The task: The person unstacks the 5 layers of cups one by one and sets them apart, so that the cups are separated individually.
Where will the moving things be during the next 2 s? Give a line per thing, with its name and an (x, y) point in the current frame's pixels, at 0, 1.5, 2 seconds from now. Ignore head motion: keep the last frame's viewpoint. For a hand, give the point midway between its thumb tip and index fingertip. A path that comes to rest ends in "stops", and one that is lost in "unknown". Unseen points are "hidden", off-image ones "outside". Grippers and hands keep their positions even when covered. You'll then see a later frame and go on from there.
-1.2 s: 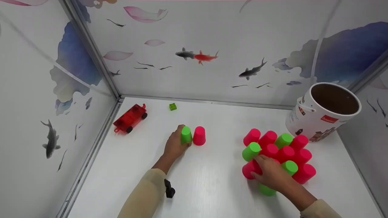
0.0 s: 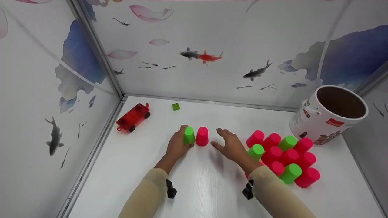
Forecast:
pink plastic cup: (202, 136) (234, 132) (234, 134)
right hand: (217, 137) (237, 130) (239, 134)

